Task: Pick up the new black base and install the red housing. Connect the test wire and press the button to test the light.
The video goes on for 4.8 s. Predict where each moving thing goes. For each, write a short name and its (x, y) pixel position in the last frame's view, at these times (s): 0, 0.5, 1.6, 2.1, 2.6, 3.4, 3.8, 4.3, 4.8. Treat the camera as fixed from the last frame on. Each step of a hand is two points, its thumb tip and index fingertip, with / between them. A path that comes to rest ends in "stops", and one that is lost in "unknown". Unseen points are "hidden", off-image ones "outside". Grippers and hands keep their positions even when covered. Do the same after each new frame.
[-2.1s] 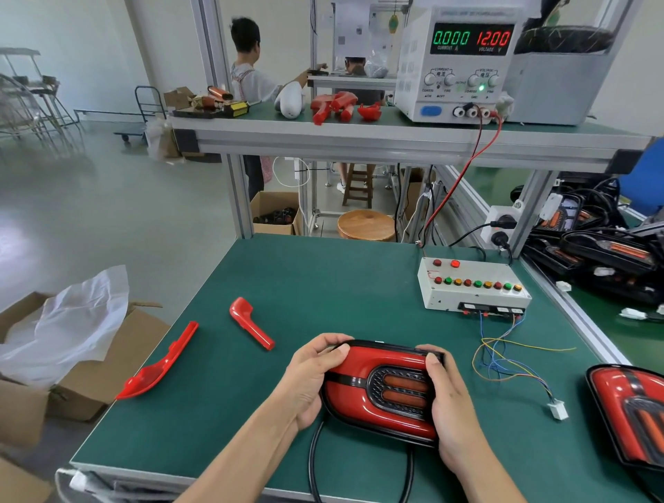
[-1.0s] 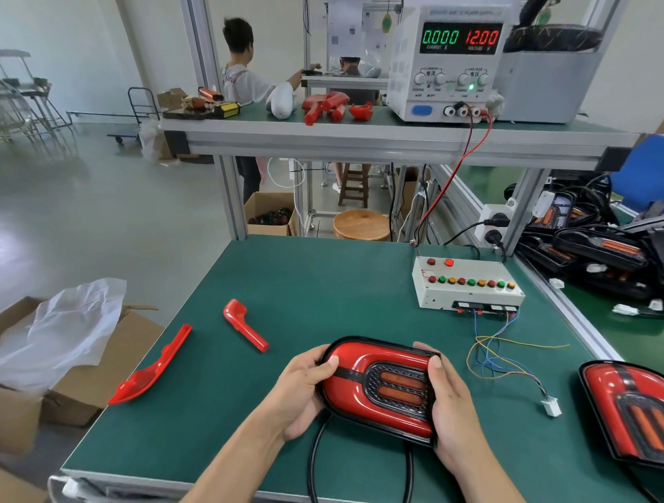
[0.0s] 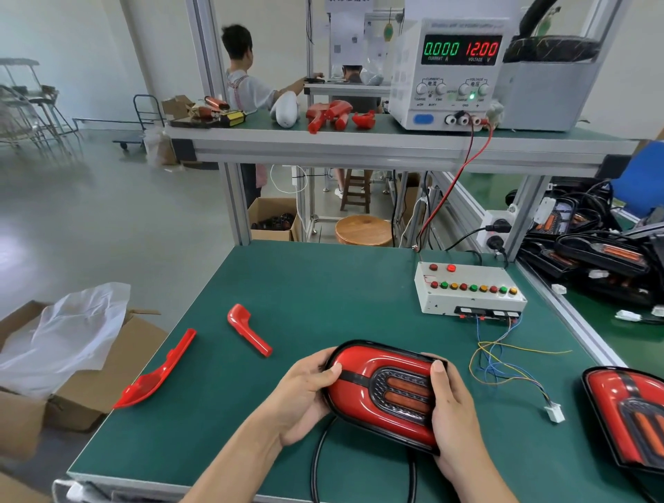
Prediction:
red and black tail light with cable: (383, 394) (388, 392) (352, 395) (429, 406) (447, 392) (506, 386) stops
colored test wires with white connector: (554, 413) (554, 413) (554, 413) (554, 413) (554, 413) (555, 411) (559, 387) (551, 398) (548, 401)
left hand: (343, 367)/(359, 354) (348, 382)/(359, 353) (313, 330)/(326, 331) (377, 335)/(390, 342) (397, 316)/(403, 344) (534, 393)/(546, 394) (551, 371)/(557, 374) (547, 381)/(553, 392) (535, 391)/(548, 395)
right hand: (433, 360)/(415, 357) (438, 356)/(418, 355) (385, 368)/(395, 368) (532, 402)/(521, 416) (535, 418)/(526, 424) (572, 430)/(585, 427) (558, 424)/(566, 417) (548, 423)/(560, 415) (547, 422)/(550, 415)

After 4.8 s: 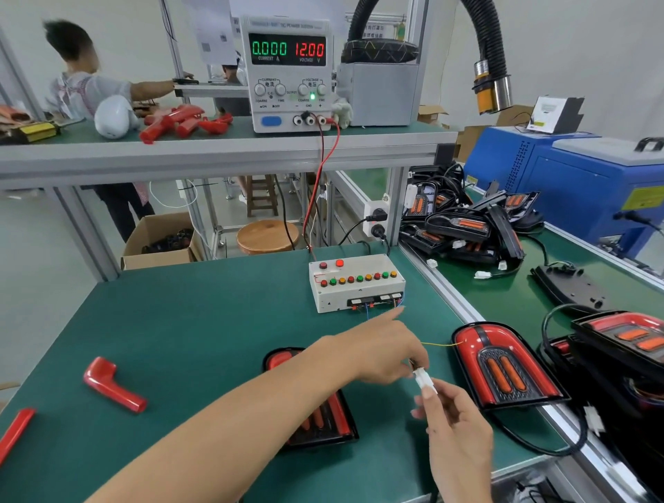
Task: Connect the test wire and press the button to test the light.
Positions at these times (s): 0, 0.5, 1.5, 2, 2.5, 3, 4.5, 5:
red and black tail light with cable: (321, 413) (321, 413) (321, 413) (279, 399) (294, 350) (337, 322) (348, 313) (348, 313)
colored test wires with white connector: (420, 373) (419, 378) (410, 387) (414, 394) stops
left hand: (410, 366)/(422, 367) (408, 370)/(403, 372) (330, 309)/(329, 311) (269, 371)/(274, 395) (277, 313)/(275, 351) (301, 290)/(322, 275) (317, 306)/(341, 270) (317, 305)/(343, 272)
right hand: (423, 392)/(424, 385) (419, 393)/(418, 390) (412, 393)/(408, 386) (334, 392)/(329, 407) (331, 387)/(329, 383) (359, 374)/(354, 368) (370, 362)/(361, 356) (369, 361)/(361, 356)

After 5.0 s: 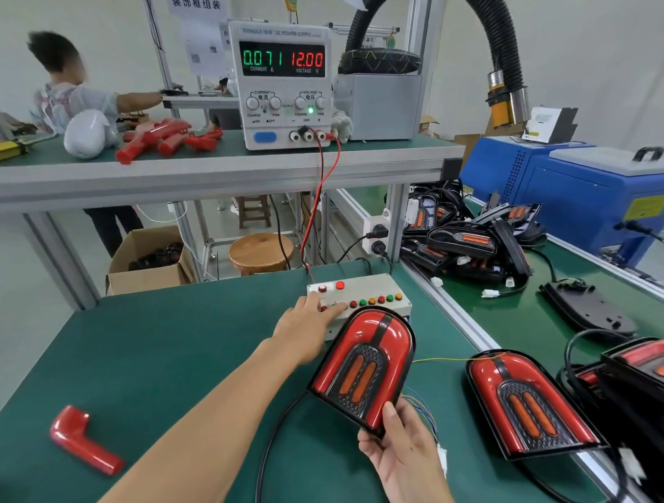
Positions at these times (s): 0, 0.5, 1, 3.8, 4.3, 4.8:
colored test wires with white connector: (442, 456) (442, 456) (442, 456) hidden (463, 430) (463, 430)
left hand: (317, 334)/(344, 297) (321, 323)/(347, 297) (345, 311)/(381, 292) unknown

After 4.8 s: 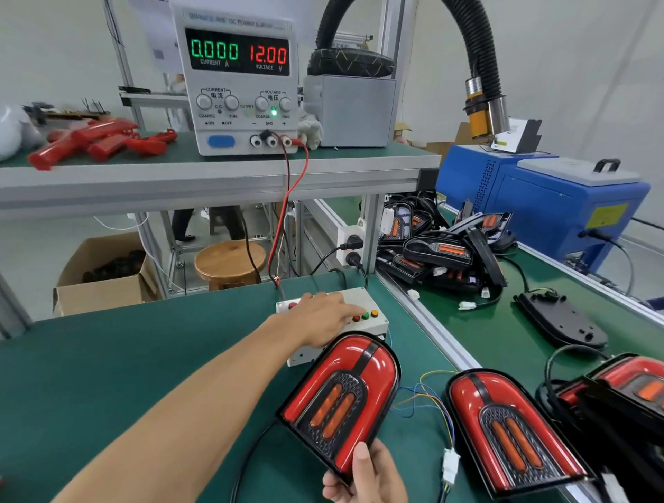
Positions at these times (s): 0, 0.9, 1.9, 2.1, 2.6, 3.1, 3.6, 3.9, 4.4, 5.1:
red and black tail light with cable: (339, 402) (341, 400) (304, 410) (284, 426) (219, 467) (217, 472) (221, 482) stops
colored test wires with white connector: (451, 460) (451, 460) (451, 460) (451, 460) (451, 460) (451, 460) (410, 474) (398, 475) (386, 485) (384, 485)
left hand: (347, 314)/(365, 309) (338, 315)/(368, 309) (261, 385)/(278, 406) (233, 429)/(253, 438) (160, 485)/outside (154, 485)/outside outside (393, 476)/(410, 499) (389, 482)/outside (378, 463)/(400, 488)
right hand: (349, 447)/(341, 435) (355, 442)/(346, 437) (337, 449)/(318, 446) (330, 454)/(301, 458) outside (410, 488)/outside (398, 495)/outside (377, 497)/outside (368, 494)/outside outside

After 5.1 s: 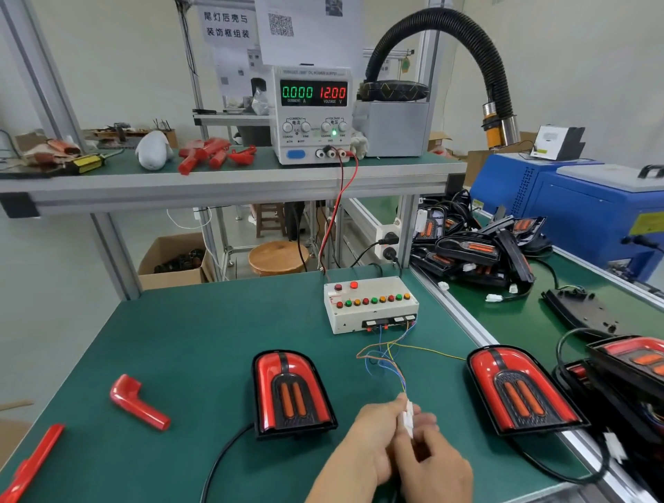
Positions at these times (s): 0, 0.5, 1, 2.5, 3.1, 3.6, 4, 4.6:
red and black tail light with cable: (292, 392) (292, 392) (292, 394) (228, 406) (244, 411) (253, 426) stops
left hand: (405, 398)/(422, 416) (375, 416)/(375, 419) (264, 364)/(251, 404) (205, 397)/(224, 400) (219, 396)/(238, 408) (223, 407)/(239, 420) (220, 415)/(233, 401) (216, 413)/(248, 404)
right hand: (391, 427)/(400, 448) (404, 429)/(412, 427) (380, 466)/(375, 428) (279, 451)/(253, 439) (324, 463)/(307, 455) (322, 426)/(328, 409) (314, 443)/(301, 422) (298, 456)/(284, 440)

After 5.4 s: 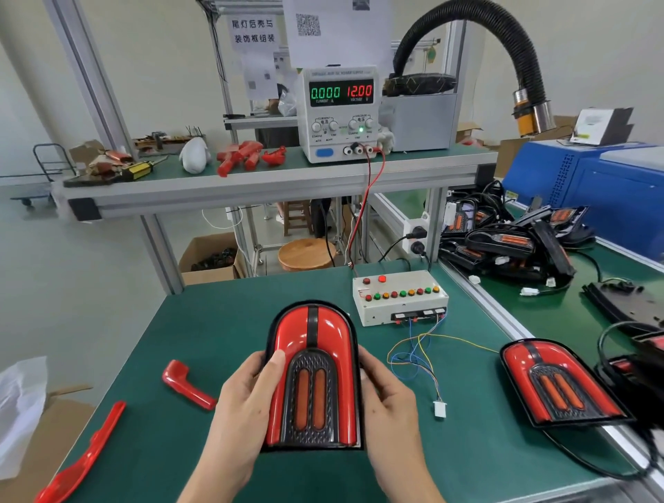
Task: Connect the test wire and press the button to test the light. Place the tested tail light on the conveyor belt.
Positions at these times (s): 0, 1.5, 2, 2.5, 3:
red and black tail light with cable: (312, 379) (574, 371) (575, 367) (604, 371) (617, 376)
left hand: (282, 351)/(298, 357) (548, 357)/(555, 359) (566, 357)/(560, 348) (636, 374)/(580, 345) (646, 385)/(561, 340)
right hand: (355, 373)/(346, 347) (605, 349)/(614, 367) (610, 362)/(591, 365) (652, 392)/(662, 401) outside

